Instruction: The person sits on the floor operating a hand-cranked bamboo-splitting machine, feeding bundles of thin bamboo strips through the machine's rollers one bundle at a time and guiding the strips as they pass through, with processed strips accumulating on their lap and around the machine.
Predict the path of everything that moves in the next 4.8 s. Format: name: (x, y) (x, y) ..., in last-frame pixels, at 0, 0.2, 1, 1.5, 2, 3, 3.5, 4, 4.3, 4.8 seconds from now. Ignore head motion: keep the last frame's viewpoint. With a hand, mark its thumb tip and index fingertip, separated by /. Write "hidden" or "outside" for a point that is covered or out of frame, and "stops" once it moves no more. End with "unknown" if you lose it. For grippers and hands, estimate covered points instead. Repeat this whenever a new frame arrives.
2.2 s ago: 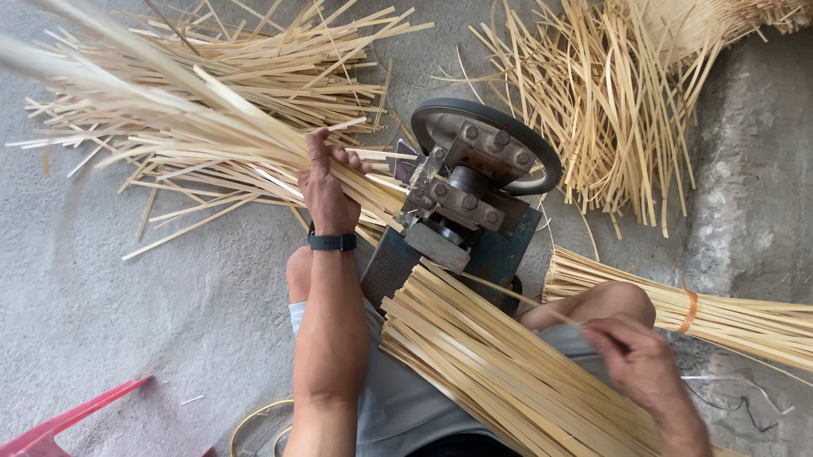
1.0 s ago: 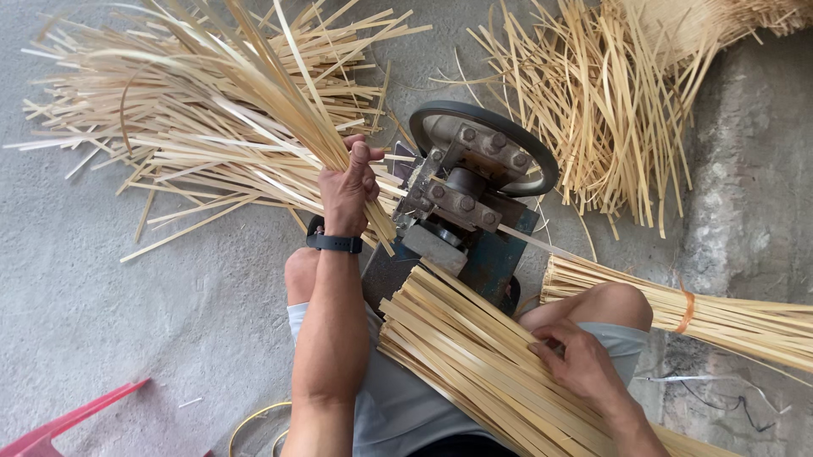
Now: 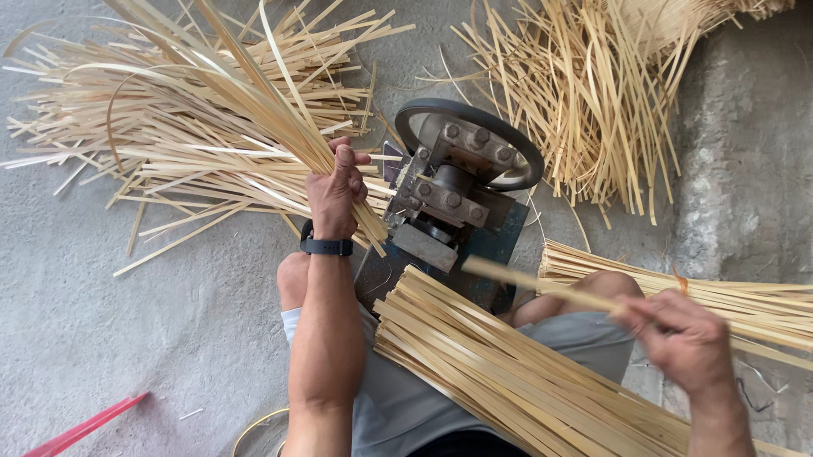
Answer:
fanned bunch of thin bamboo strips: (280, 114) (282, 111) (287, 115) (224, 133) (257, 122) (261, 116) (285, 107) (274, 105) (265, 112) (263, 116)
thick stack of flat bamboo strips: (514, 374) (514, 374) (514, 374) (514, 374) (514, 374) (514, 374) (514, 374) (521, 376) (528, 387) (544, 364)
single bamboo strip: (597, 302) (603, 265) hidden hidden hidden hidden hidden hidden hidden hidden
single bamboo strip: hidden hidden hidden (616, 279) (578, 256) hidden hidden hidden hidden hidden
single bamboo strip: hidden hidden hidden hidden hidden (617, 280) (541, 247) hidden hidden hidden
left hand: (341, 146)/(347, 140) (345, 145)/(350, 139) (349, 142)/(361, 148) (289, 146)/(313, 146) (320, 140)/(336, 147) (322, 141)/(339, 148) (349, 147)/(351, 137) (342, 140)/(353, 138) (330, 136)/(340, 139) (328, 140)/(339, 142)
right hand: (616, 319)/(619, 305) (620, 282)/(632, 270) (532, 342)/(535, 332) (624, 281)/(629, 277) (518, 314)/(517, 307) (625, 289)/(627, 293) (555, 261)/(557, 247) (496, 389)/(513, 301) (487, 433)/(501, 326) (524, 355)/(504, 285)

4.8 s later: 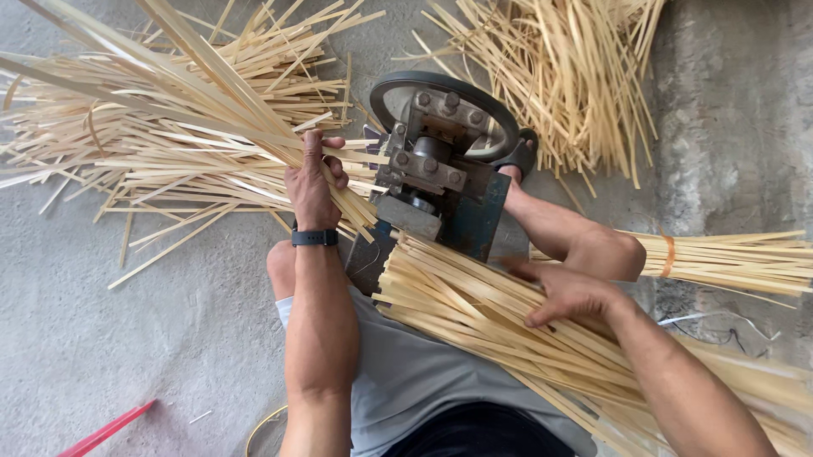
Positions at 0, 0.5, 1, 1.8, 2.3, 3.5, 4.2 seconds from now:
fanned bunch of thin bamboo strips: (241, 112) (246, 116) (225, 119) (241, 110) (243, 108) (250, 112) (261, 115)
single bamboo strip: hidden hidden hidden (576, 269) (570, 234) hidden hidden
left hand: (309, 131)/(321, 133) (307, 135)/(319, 136) (288, 135)/(296, 143) (307, 135)/(315, 140) (313, 137)/(315, 138) (321, 137)/(320, 138) (325, 136)/(324, 139)
right hand: (522, 326)/(496, 261) (545, 277)/(543, 271) (527, 224)/(531, 219) (582, 277)/(580, 264) (533, 244)/(533, 229) (580, 237)/(579, 232) (520, 283)/(524, 275)

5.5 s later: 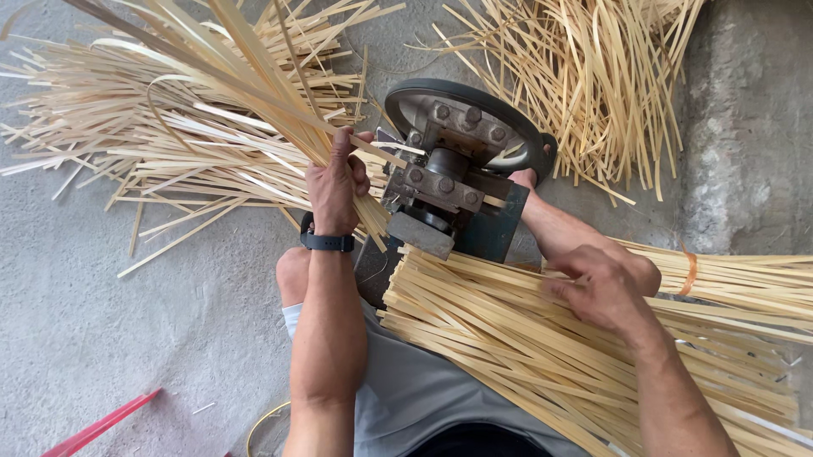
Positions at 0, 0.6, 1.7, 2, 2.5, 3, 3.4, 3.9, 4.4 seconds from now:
fanned bunch of thin bamboo strips: (273, 104) (217, 124) (259, 108) (264, 104) (268, 107) (267, 106) (269, 108) (267, 110) (272, 105)
single bamboo strip: hidden hidden (588, 241) (600, 252) hidden hidden hidden hidden hidden
single bamboo strip: hidden hidden hidden hidden (574, 269) (609, 261) hidden hidden hidden
single bamboo strip: hidden hidden hidden hidden hidden hidden hidden (606, 252) (595, 235)
left hand: (339, 132)/(352, 133) (280, 140)/(301, 135) (327, 133)/(333, 139) (336, 135)/(338, 140) (338, 135)/(341, 143) (338, 136)/(340, 140) (337, 134)/(340, 143) (335, 134)/(340, 142) (343, 138)/(341, 131)
right hand: (544, 283)/(551, 261) (607, 253)/(607, 252) (572, 241)/(570, 242) (511, 255)/(504, 247) (570, 266)/(569, 267) (505, 244)/(499, 238) (535, 288)/(541, 277) (603, 252)/(602, 249) (522, 272)/(519, 258)

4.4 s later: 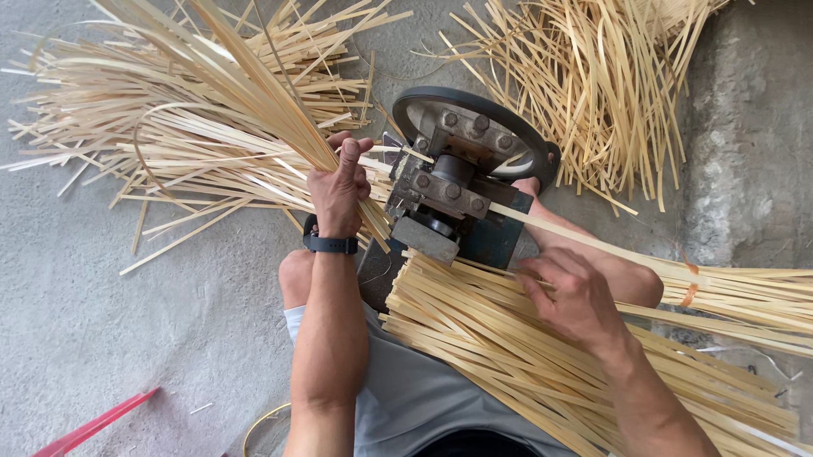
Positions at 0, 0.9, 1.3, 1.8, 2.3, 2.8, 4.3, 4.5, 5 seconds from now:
single bamboo strip: hidden (592, 279) (574, 248) hidden hidden hidden hidden hidden hidden
single bamboo strip: hidden hidden hidden hidden (605, 265) (569, 250) hidden hidden hidden
single bamboo strip: hidden hidden hidden hidden hidden hidden (650, 318) (636, 318) (638, 272)
left hand: (349, 141)/(346, 134) (348, 141)/(351, 137) (358, 144)/(355, 135) (353, 137)/(363, 140) (348, 138)/(355, 141) stops
right hand: (523, 279)/(521, 265) (599, 295)/(595, 289) (560, 250)/(562, 239) (548, 256)/(556, 236) (613, 272)/(615, 262) (543, 256)/(547, 236) (569, 261)/(579, 246) (543, 295)/(545, 287) (657, 277)/(656, 270)

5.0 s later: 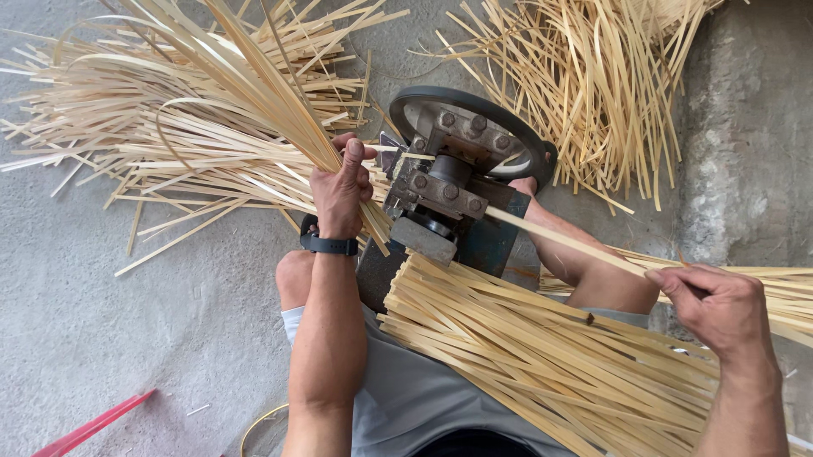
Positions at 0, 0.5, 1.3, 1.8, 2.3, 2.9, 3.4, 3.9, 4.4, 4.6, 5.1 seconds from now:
fanned bunch of thin bamboo strips: (282, 108) (290, 105) (259, 112) (241, 117) (268, 112) (272, 111) (283, 114) (303, 110) (308, 101) (313, 99) (296, 118)
single bamboo strip: (635, 270) (558, 246) hidden hidden hidden hidden hidden hidden hidden hidden hidden
single bamboo strip: hidden hidden (573, 312) (588, 252) (586, 240) hidden hidden hidden hidden hidden hidden
single bamboo strip: hidden hidden hidden hidden hidden (610, 260) (553, 238) hidden hidden hidden hidden
left hand: (354, 142)/(353, 137) (360, 140)/(361, 135) (320, 135)/(331, 138) (303, 136)/(322, 143) (337, 138)/(341, 146) (339, 141)/(344, 146) (355, 146)/(351, 138) (379, 139)/(380, 138) (391, 132)/(394, 138) (394, 129)/(397, 134) (370, 139)/(373, 138)
right hand: (654, 276)/(653, 268) (584, 256)/(588, 248) (559, 320)/(574, 315) (585, 258)/(591, 251) (540, 351)/(541, 317) (618, 268)/(618, 256) (564, 247)/(563, 236) (546, 210)/(555, 174) (509, 208)/(501, 169) (516, 205)/(509, 174) (654, 243)/(650, 219)

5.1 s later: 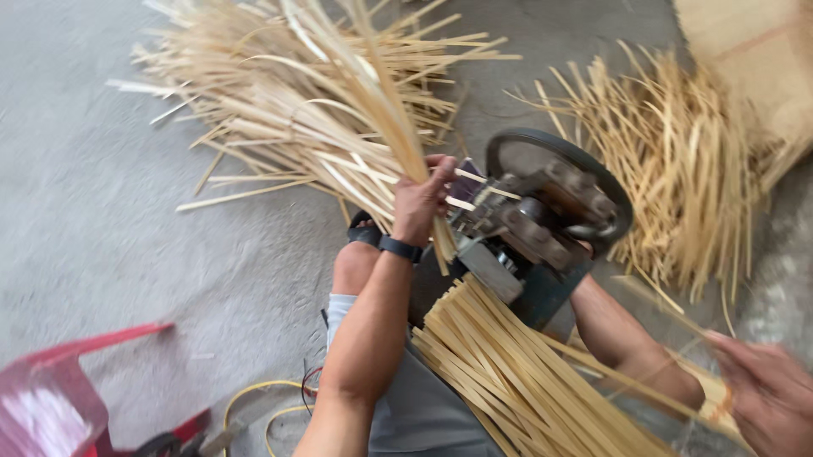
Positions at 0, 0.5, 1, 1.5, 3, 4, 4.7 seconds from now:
fanned bunch of thin bamboo strips: (387, 121) (384, 112) (395, 111) (344, 108) (386, 104) stops
single bamboo strip: (699, 333) (598, 311) hidden hidden hidden hidden hidden
left hand: (448, 160)/(449, 159) (445, 167)/(437, 156) (445, 158)/(451, 151) (396, 142)/(403, 147) (442, 158)/(441, 154) (439, 159)/(442, 158) (436, 158)/(438, 160)
right hand: (698, 351)/(701, 325) (574, 296)/(578, 283) (575, 358)/(591, 340) (676, 380)/(679, 363) (595, 319)/(596, 314) outside/(592, 449) (661, 449)/(653, 427)

